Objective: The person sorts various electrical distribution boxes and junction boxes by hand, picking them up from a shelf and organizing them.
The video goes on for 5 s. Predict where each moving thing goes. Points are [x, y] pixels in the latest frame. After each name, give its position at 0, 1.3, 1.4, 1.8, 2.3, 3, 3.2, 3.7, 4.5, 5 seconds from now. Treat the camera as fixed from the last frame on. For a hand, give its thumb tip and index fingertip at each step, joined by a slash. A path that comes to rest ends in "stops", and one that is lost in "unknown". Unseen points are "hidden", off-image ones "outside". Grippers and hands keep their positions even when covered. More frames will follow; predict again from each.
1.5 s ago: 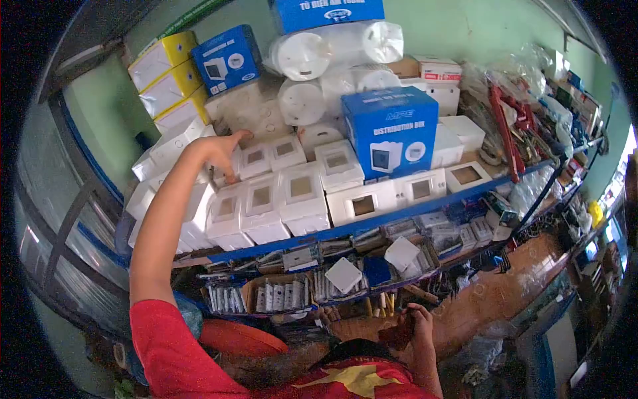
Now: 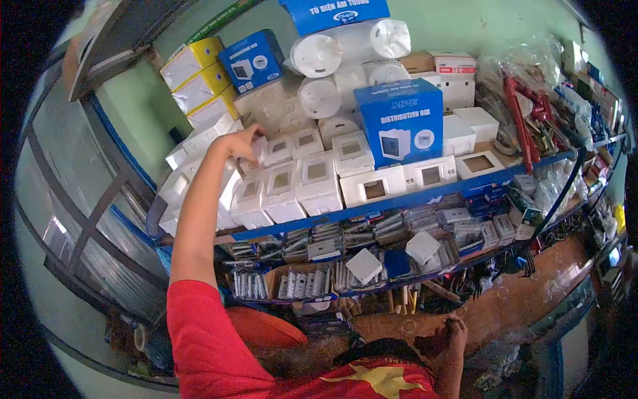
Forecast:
white rectangular junction box: [255, 153] [253, 155] [254, 155] [253, 155] [251, 155] [252, 134] [254, 144] [255, 151] stops
dark red cloth: [433, 342] [430, 338] [429, 340] [422, 336] [421, 333] stops
left hand: [252, 166]/[261, 132] [253, 161]/[257, 146] [254, 162]/[258, 144] [261, 161]/[259, 150] [251, 163]/[258, 145] [247, 128]/[242, 127] [251, 139]/[243, 140] [246, 166]/[244, 157] [255, 169]/[255, 162] [253, 162]/[256, 156]
right hand: [453, 320]/[450, 317] [448, 316]/[446, 312] [447, 316]/[445, 313] [440, 317]/[438, 313] [437, 312]/[434, 307] stops

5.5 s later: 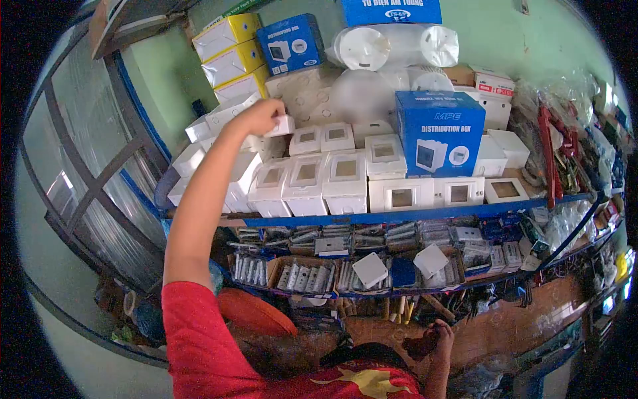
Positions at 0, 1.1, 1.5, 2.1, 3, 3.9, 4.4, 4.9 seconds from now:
white rectangular junction box: [279, 126] [196, 255] [158, 190] [166, 165] [277, 95] [304, 114] [302, 109] [286, 127]
dark red cloth: [419, 344] [394, 334] [381, 326] [359, 314] [395, 312] [420, 311] [422, 316] [424, 319]
left hand: [277, 122]/[278, 116] [210, 312]/[195, 310] [156, 212]/[153, 203] [160, 181]/[174, 167] [286, 101]/[268, 95] [304, 111]/[304, 118] [306, 105]/[288, 109] [297, 126]/[277, 126]
right hand: [441, 326]/[437, 322] [404, 309]/[401, 310] [385, 305]/[382, 302] [375, 297]/[372, 294] [410, 291]/[407, 288] [437, 291]/[434, 288] [441, 296]/[437, 292] [445, 297]/[440, 296]

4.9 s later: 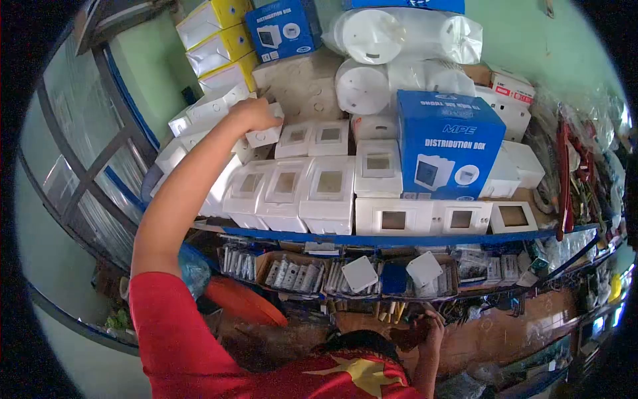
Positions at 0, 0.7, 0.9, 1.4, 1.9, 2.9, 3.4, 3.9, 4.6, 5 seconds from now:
white rectangular junction box: [266, 128] [265, 153] [262, 154] [261, 152] [266, 150] hidden hidden hidden hidden hidden
dark red cloth: [409, 335] [410, 338] [410, 338] [412, 341] [412, 344] [419, 340] [422, 342] [440, 358] [441, 353] [456, 349]
white switch faceplate: [393, 218] [393, 218] [393, 218] [393, 218] [393, 218] [393, 218] [393, 218] [393, 218] [405, 217] [421, 265]
left hand: [282, 124]/[260, 122] [271, 159]/[277, 142] [268, 158]/[271, 143] [263, 162]/[265, 144] [313, 131]/[312, 108] [364, 135]/[339, 121] [360, 133]/[335, 113] [364, 125]/[341, 113] [426, 223]/[438, 196] [430, 262]/[420, 237]
right hand: [433, 314]/[428, 312] [430, 319]/[428, 316] [433, 318]/[430, 316] [437, 323]/[433, 320] [438, 326]/[434, 323] [441, 324]/[439, 319] [444, 326]/[443, 321] [461, 347]/[461, 343] [462, 343]/[462, 336] [485, 333]/[474, 327]

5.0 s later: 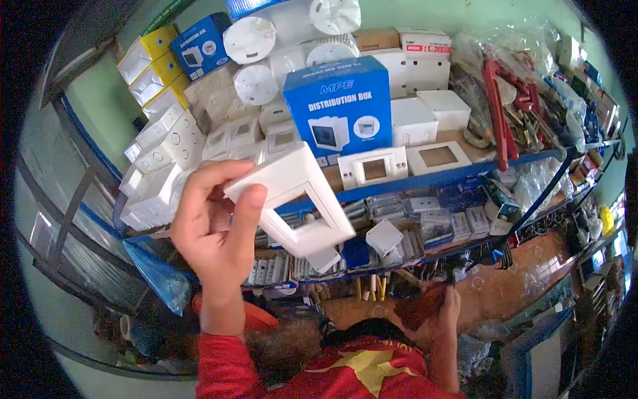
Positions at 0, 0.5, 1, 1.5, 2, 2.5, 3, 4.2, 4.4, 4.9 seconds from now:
dark red cloth: [421, 306] [402, 284] [448, 264] [345, 295] [271, 324] [269, 343] [235, 347] [206, 337] [222, 347] [215, 356]
white switch faceplate: [294, 204] [395, 247] [383, 252] [365, 266] [259, 305] [260, 321] [229, 334] [226, 344] [222, 346] [212, 349]
left hand: [258, 184]/[243, 166] [393, 257]/[388, 232] [365, 247]/[367, 230] [336, 267]/[356, 253] [240, 313]/[254, 295] [244, 330]/[238, 309] [205, 334]/[233, 313] [196, 321]/[215, 318] [194, 330]/[222, 321] [180, 330]/[209, 322]
right hand: [448, 284]/[435, 280] [412, 239]/[409, 234] [506, 246]/[486, 228] [340, 302]/[350, 263] [272, 334]/[275, 304] [267, 346]/[273, 329] [237, 348]/[241, 330] [207, 340]/[202, 330] [224, 350]/[220, 340] [222, 355]/[212, 338]

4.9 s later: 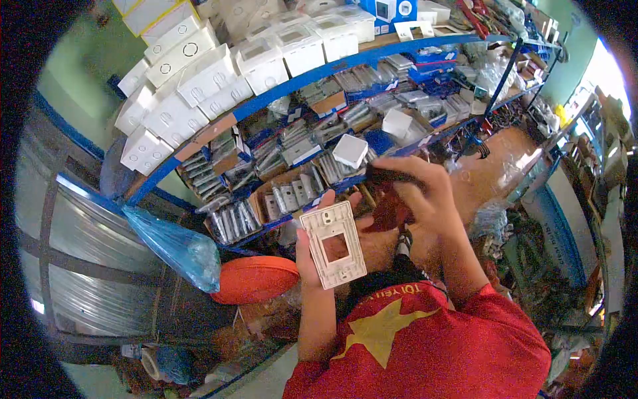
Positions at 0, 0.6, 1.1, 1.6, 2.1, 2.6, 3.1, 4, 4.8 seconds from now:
dark red cloth: [387, 199] [374, 219] [383, 213] [371, 219] [367, 223] [363, 213] [363, 224] [378, 227] [369, 234]
white switch faceplate: [334, 245] [340, 246] [333, 245] [341, 243] [339, 247] [339, 245] [336, 250] [335, 252] [348, 255]
left hand: [293, 227]/[330, 191] [306, 230]/[326, 192] [292, 238]/[326, 190] [318, 242]/[321, 195] [324, 241]/[335, 199] [321, 232]/[333, 201] [321, 231]/[333, 206] [302, 229]/[330, 201] [331, 239]/[345, 209]
right hand: [398, 185]/[384, 162] [377, 225]/[357, 202] [366, 218]/[364, 198] [360, 223]/[358, 205] [353, 228]/[354, 213] [350, 213]/[350, 201] [355, 229]/[353, 218] [362, 236]/[362, 220] [356, 236]/[360, 229]

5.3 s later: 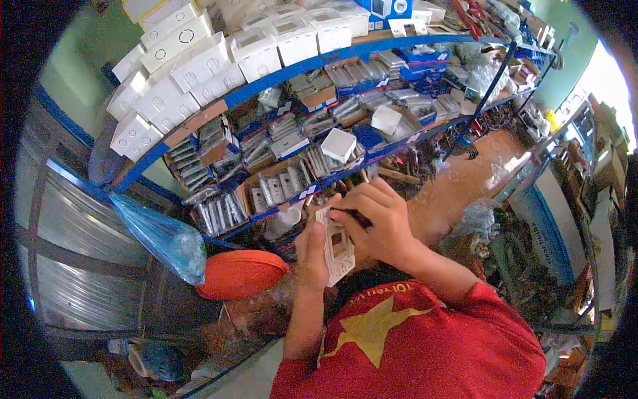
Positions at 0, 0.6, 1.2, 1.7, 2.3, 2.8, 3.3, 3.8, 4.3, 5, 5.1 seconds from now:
dark red cloth: [357, 217] [374, 227] [368, 224] [361, 219] [432, 188] [460, 147] [457, 135] [457, 135] [467, 130] [384, 108] [367, 128]
white switch faceplate: [337, 244] [326, 250] [332, 249] [338, 238] [341, 167] [414, 13] [375, 27] [377, 31] [369, 33] stops
small square white box: [338, 145] [338, 145] [338, 145] [338, 145] [338, 145] [338, 145] [338, 145] [338, 145] [341, 143] [348, 110] [338, 111]
left hand: [314, 223]/[334, 200] [286, 228]/[330, 205] [298, 224]/[334, 204] [328, 213]/[342, 197] [338, 140]/[336, 118] [433, 25]/outside [398, 33]/[406, 18] [399, 31]/[406, 20] [351, 150]/[331, 131] [349, 118]/[357, 109] [329, 120]/[335, 109]
right hand: [339, 216]/[344, 209] [361, 203]/[361, 202] [352, 230]/[353, 215] [349, 220]/[351, 211] [425, 171]/[428, 168] [452, 134]/[453, 133] [451, 123]/[452, 122] [452, 124]/[452, 123] [465, 121]/[465, 120] [394, 135]/[386, 92] [381, 156]/[370, 114]

